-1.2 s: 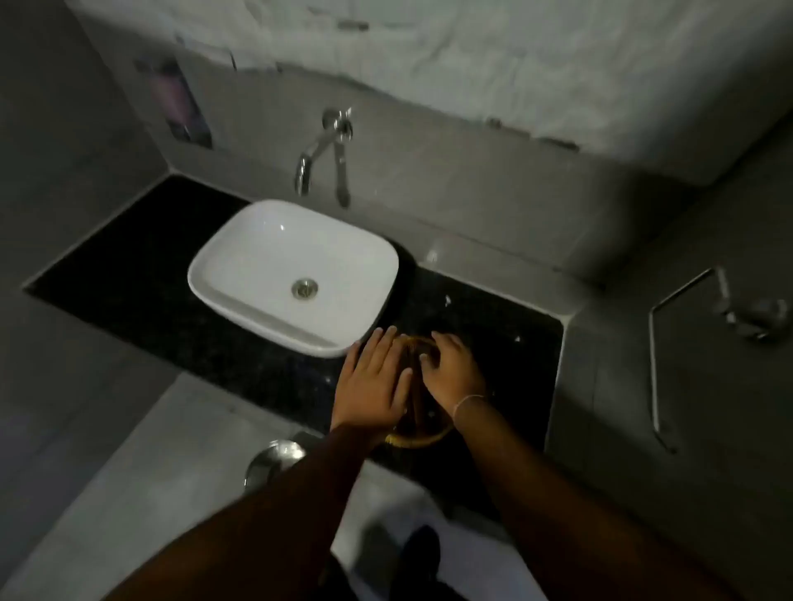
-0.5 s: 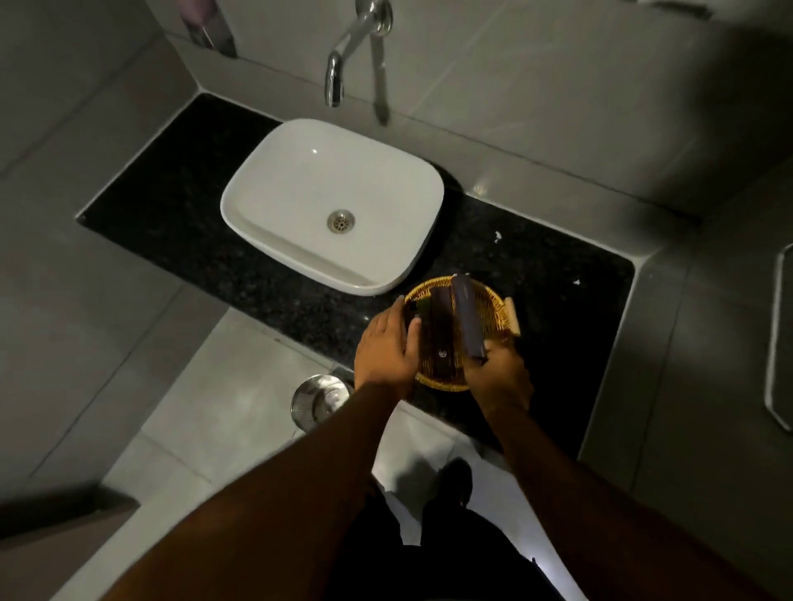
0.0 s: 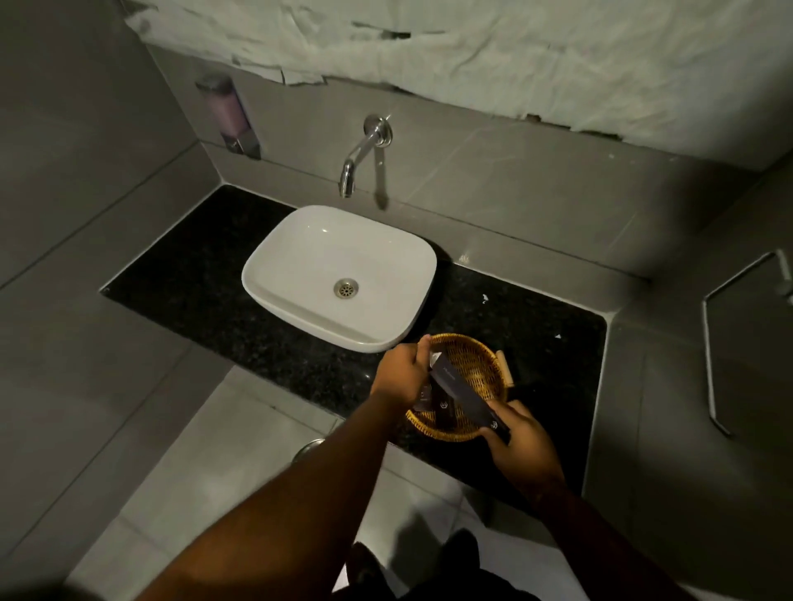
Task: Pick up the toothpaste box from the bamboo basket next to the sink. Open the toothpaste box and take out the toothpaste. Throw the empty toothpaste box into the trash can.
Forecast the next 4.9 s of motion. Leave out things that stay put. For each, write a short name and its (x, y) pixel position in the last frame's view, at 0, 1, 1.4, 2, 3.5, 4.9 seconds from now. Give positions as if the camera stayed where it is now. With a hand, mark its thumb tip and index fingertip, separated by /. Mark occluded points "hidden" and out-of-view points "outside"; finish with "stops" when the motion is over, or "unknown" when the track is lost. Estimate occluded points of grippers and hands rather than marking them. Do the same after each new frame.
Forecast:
long dark toothpaste box: (468, 394) (452, 400) (446, 379) (467, 365) (411, 325) (300, 463)
left hand: (427, 336)/(424, 374) (450, 409)/(453, 369) (445, 356)/(454, 336) (469, 385)/(453, 367) (430, 322)/(433, 324) (278, 477)/(264, 470)
right hand: (483, 431)/(487, 402) (473, 391)/(468, 385) (447, 390)/(428, 404) (426, 384)/(416, 406) (418, 387)/(399, 406) (440, 428)/(439, 457)

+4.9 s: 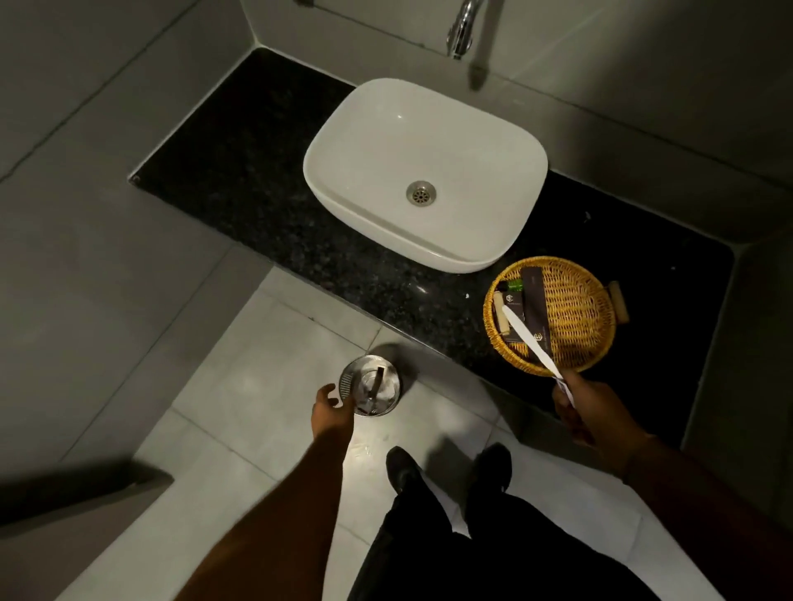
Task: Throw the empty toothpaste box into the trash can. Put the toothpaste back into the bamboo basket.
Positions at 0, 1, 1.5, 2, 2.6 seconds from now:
white toothbrush: (535, 346) (551, 328) (556, 328) (565, 318) (563, 316)
small toothpaste tube: hidden (595, 350) (598, 330) (591, 310) (575, 323)
left hand: (355, 399)/(337, 389) (533, 345)/(537, 356) (556, 316)/(551, 321) (556, 307)/(560, 315) (555, 308)/(550, 314)
right hand: (560, 368)/(564, 401) (598, 350)/(592, 360) (606, 323)/(611, 324) (587, 319)/(592, 324) (582, 330)/(595, 348)

